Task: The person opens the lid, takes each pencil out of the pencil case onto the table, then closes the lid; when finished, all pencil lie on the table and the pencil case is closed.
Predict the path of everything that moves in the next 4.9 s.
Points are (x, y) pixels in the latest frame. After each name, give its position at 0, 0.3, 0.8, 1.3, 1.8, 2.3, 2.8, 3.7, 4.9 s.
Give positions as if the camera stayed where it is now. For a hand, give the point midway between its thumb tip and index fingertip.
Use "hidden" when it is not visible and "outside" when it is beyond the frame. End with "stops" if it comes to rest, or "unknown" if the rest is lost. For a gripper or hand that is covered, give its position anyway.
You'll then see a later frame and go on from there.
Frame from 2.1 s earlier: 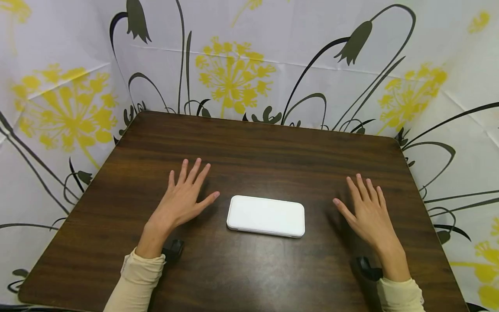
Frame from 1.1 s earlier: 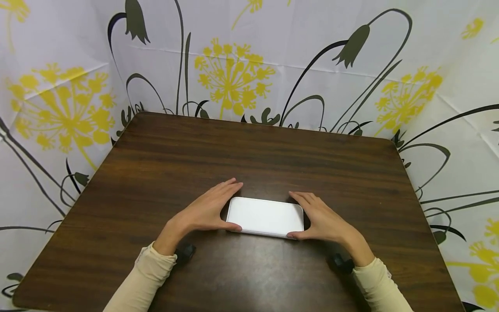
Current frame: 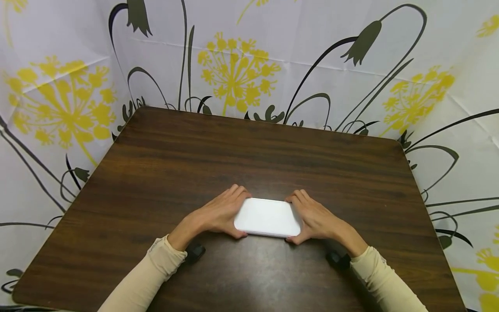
white pencil case with hinged lid: (267, 218) (265, 217) (267, 216) (267, 216) (268, 216) (268, 222) (265, 234) stops
left hand: (240, 216) (234, 213) (228, 214) stops
right hand: (275, 219) (276, 218) (296, 203) (301, 201) (297, 203) (302, 233) (298, 269) (293, 278) (284, 220)

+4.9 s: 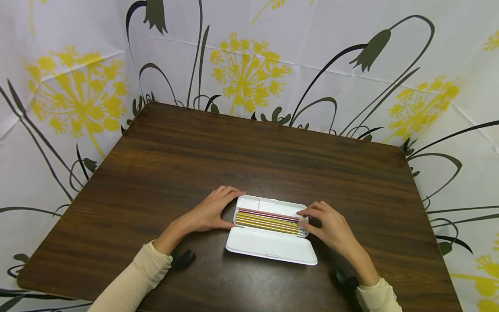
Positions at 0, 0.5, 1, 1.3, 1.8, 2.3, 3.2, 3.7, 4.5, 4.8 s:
black pencil: hidden hidden (269, 217) (270, 217) (272, 216) (274, 215) (280, 166) stops
right hand: (289, 219) (290, 224) (291, 224) (291, 223) (293, 223) (299, 219) (295, 171) (294, 171) (294, 199) (290, 215)

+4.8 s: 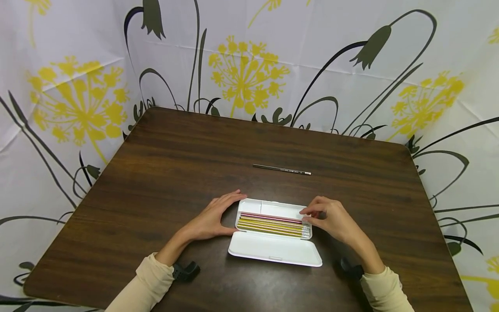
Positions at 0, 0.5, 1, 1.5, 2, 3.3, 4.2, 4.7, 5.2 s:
yellow striped pencil: hidden hidden (271, 222) (272, 222) (272, 223) (290, 178) (284, 175) stops
right hand: (292, 217) (290, 220) (290, 221) (289, 226) (289, 227) (305, 186) (296, 179) (295, 180) (293, 199)

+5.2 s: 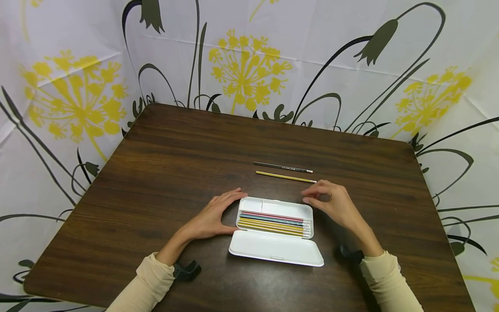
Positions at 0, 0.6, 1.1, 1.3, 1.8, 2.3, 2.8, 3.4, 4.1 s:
right hand: (294, 198) (289, 218) (288, 220) (287, 221) (287, 221) (288, 220) (290, 219) (291, 219) (295, 214)

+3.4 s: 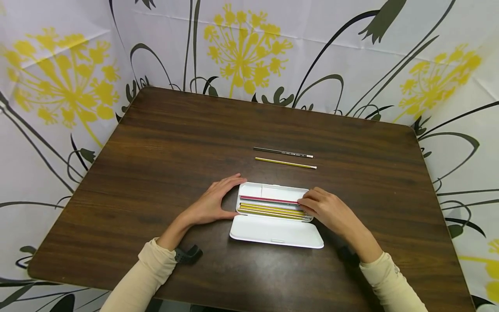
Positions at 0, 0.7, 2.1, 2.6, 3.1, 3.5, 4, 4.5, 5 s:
red pencil: (274, 200) (276, 200) (285, 169) stops
right hand: (290, 206) (294, 202) (301, 171) (300, 174) (306, 177) (302, 186) (293, 201) (289, 214) (288, 214)

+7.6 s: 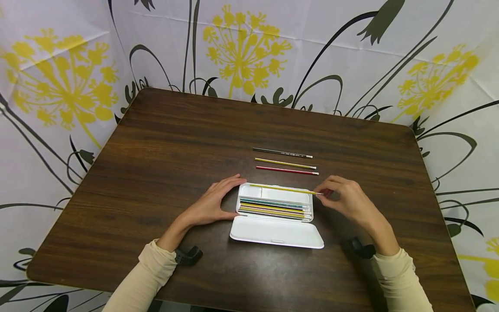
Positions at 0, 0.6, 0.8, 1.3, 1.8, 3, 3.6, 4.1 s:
yellow striped pencil: (285, 189) (288, 168) (289, 161) stops
right hand: (307, 195) (308, 175) (307, 168) (306, 164) (304, 164) (293, 212) stops

